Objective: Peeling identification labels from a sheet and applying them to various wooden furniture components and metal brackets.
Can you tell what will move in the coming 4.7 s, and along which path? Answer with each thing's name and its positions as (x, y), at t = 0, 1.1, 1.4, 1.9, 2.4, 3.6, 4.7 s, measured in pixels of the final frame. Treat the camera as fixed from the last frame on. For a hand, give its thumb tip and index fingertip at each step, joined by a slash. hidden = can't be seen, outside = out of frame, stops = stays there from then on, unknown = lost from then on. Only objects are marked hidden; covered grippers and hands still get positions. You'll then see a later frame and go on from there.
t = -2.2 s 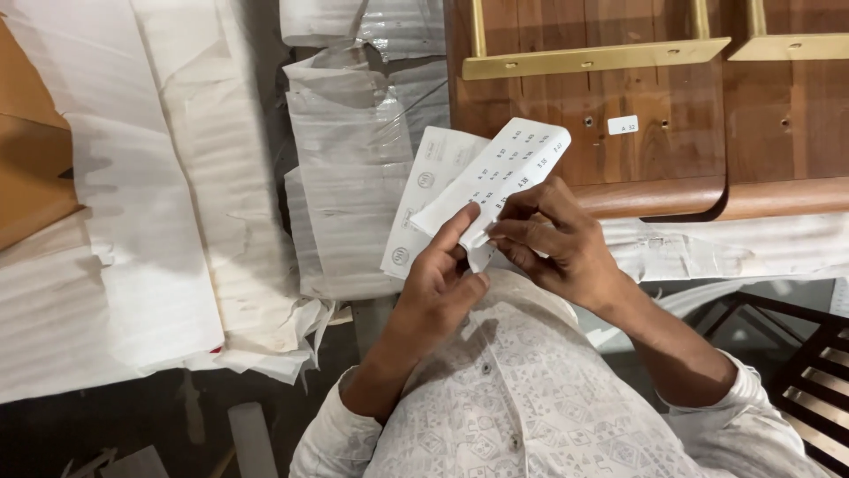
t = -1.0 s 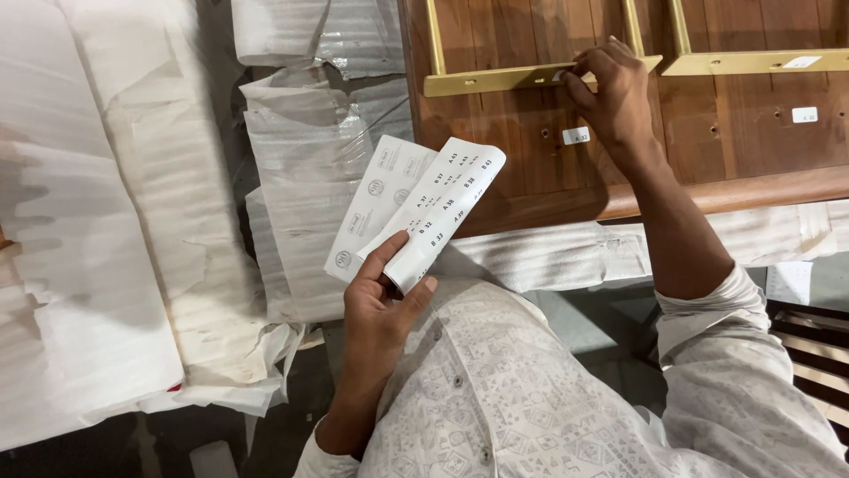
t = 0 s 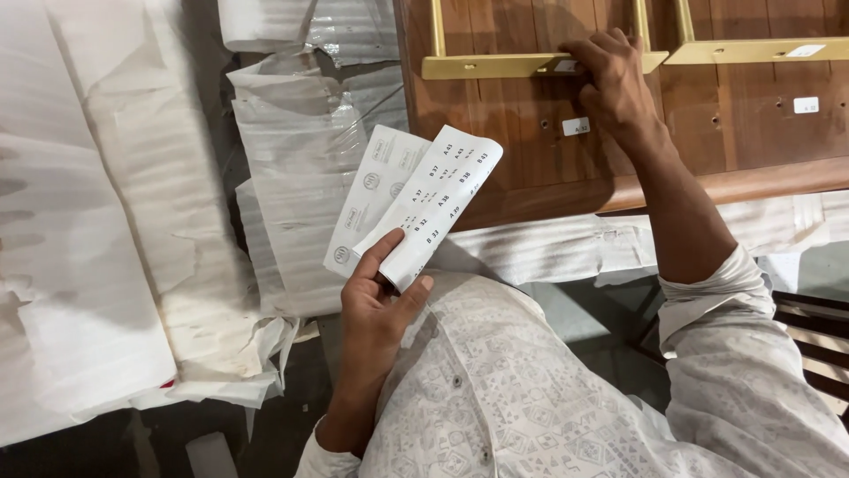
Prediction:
white printed label sheets: (418, 206) (420, 205) (423, 205) (423, 204) (425, 207) (453, 252) (426, 324)
small white label: (565, 65) (569, 61) (569, 62) (569, 64) (570, 64) (578, 63) (598, 83)
left hand: (429, 279)/(406, 234) (431, 280)/(410, 233) (432, 280)/(411, 233) (431, 281)/(410, 235) (433, 284)/(413, 238) (471, 326)/(439, 287) (444, 402)/(430, 377)
right hand: (594, 75)/(572, 54) (596, 57)/(577, 55) (570, 55)/(571, 55) (595, 81)/(579, 61) (582, 74)/(574, 59) (601, 78)/(579, 42) (549, 346)/(539, 336)

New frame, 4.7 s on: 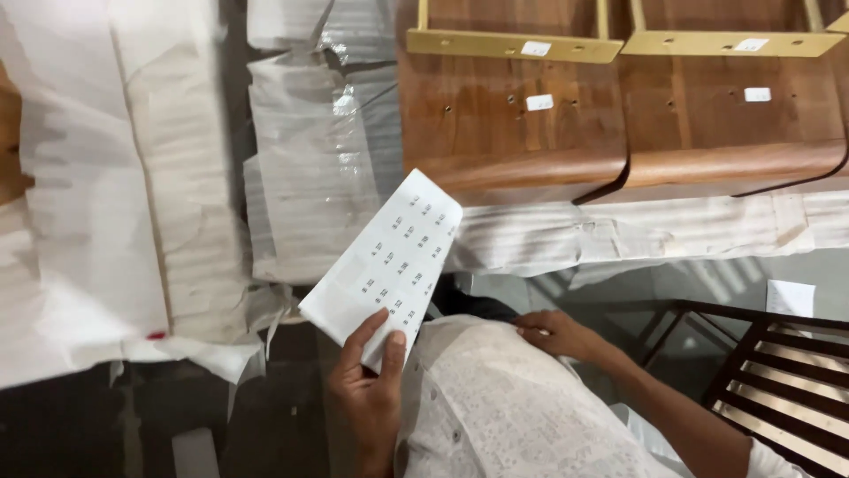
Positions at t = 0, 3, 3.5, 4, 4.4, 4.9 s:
white printed label sheets: (389, 266) hidden outside outside outside outside
right hand: (522, 331)/(516, 325) outside unknown

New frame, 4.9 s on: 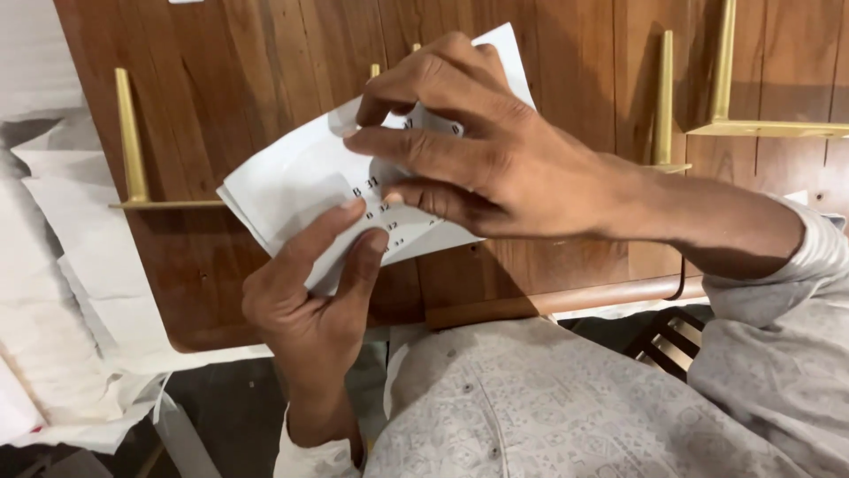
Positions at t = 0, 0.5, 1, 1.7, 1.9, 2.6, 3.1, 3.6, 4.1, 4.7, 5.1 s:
white printed label sheets: (358, 179) (309, 192) (360, 248) (375, 318) (380, 352) (399, 394) (490, 392) (465, 407) (428, 398) (419, 410) (454, 427)
left hand: (385, 240)/(357, 213) (289, 288)/(235, 251) (338, 333)/(280, 279) (372, 372)/(256, 338) (384, 392)/(269, 373) (457, 454)/(381, 421) (507, 461)/(505, 363) (474, 474)/(462, 408) (438, 466)/(437, 379) outside/(380, 391) (411, 474)/(401, 395)
right hand: (393, 220)/(361, 157) (587, 102)/(582, 79) (576, 158)/(581, 152) (447, 297)/(429, 294) (405, 347)/(362, 335) (482, 381)/(466, 373) (548, 387)/(547, 373) (522, 401)/(521, 386) (474, 402)/(472, 381) (490, 396)/(495, 378) (518, 418)/(519, 410)

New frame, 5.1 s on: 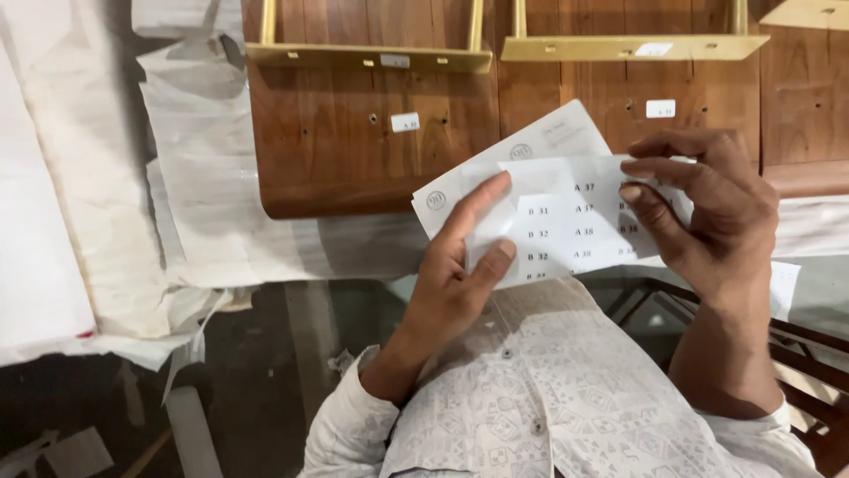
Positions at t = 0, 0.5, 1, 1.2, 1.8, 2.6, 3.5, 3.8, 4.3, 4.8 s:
white printed label sheets: (557, 206) (574, 252) (565, 290) (568, 297) (571, 284) (487, 264) stops
small white label: (653, 49) (653, 49) (653, 49) (653, 49) (653, 49) (653, 49) (653, 49) (653, 49) (670, 49) hidden
left hand: (513, 248)/(504, 180) (533, 290)/(517, 225) (524, 328)/(500, 271) (527, 335)/(501, 280) (522, 315)/(504, 260) (434, 299)/(422, 247) stops
right hand: (622, 197)/(626, 178) (643, 223)/(649, 210) (648, 267)/(645, 257) (649, 280)/(651, 266) (666, 230)/(672, 213) (647, 76)/(636, 52) (650, 58)/(634, 52) (650, 56)/(637, 51) (650, 66)/(643, 50) (654, 52)/(653, 49)

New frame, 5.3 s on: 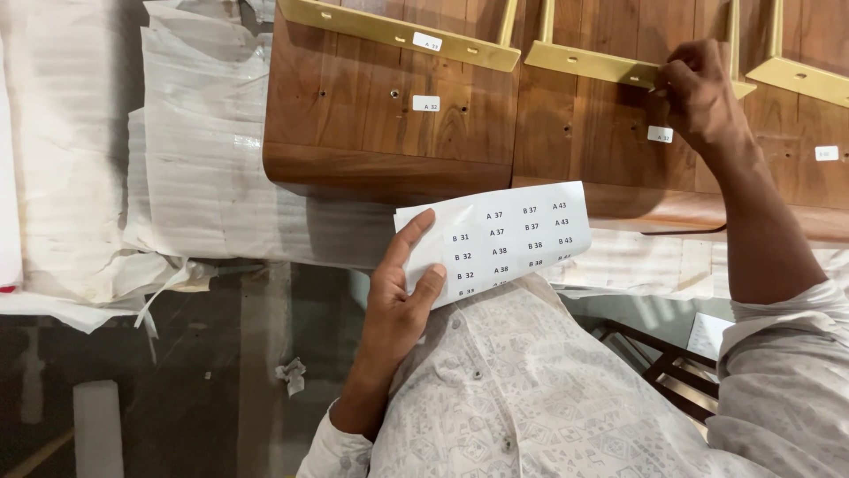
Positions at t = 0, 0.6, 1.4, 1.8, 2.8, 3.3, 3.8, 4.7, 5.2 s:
white printed label sheets: (494, 239) (488, 239) (552, 264) (562, 269) (548, 261) (545, 267) (553, 268) (559, 277) (538, 270)
small white label: hidden (721, 92) (751, 237) (730, 262) (619, 267) (621, 265) hidden hidden hidden
left hand: (443, 269)/(433, 217) (440, 269)/(430, 219) (504, 273)/(505, 226) (515, 275)/(516, 230) (501, 269)/(501, 224) (497, 275)/(496, 230) (501, 278)/(504, 231) (504, 282)/(513, 236) (483, 281)/(491, 234)
right hand: (663, 91)/(667, 90) (694, 96)/(709, 96) (714, 243)/(724, 237) (702, 268)/(713, 260) (608, 266)/(615, 279) (593, 265)/(616, 262) (620, 303)/(620, 299) (543, 344)/(540, 343) (543, 341)/(541, 339)

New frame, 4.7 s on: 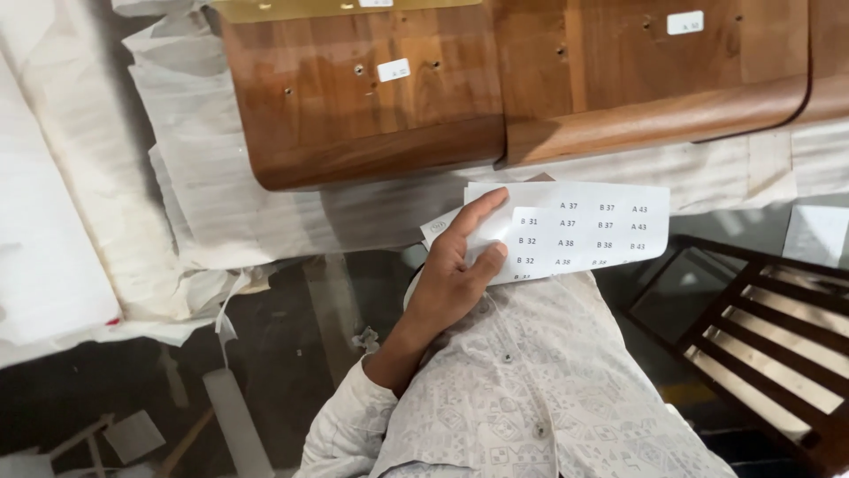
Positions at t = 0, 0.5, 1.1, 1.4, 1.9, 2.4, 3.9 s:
white printed label sheets: (564, 231) (538, 229) (529, 234) (527, 231) (516, 224) (520, 222) (433, 190)
left hand: (503, 249)/(506, 196) (480, 253)/(482, 199) (468, 253)/(474, 200) (468, 249)/(474, 196) (461, 243)/(466, 191) (460, 240)/(463, 189) (379, 217)/(379, 169)
right hand: (597, 279)/(594, 278) (593, 278)/(591, 276) (589, 290)/(587, 288) (588, 274)/(586, 273) (584, 264)/(583, 263) (586, 271)/(586, 270) (683, 35)/(684, 25)

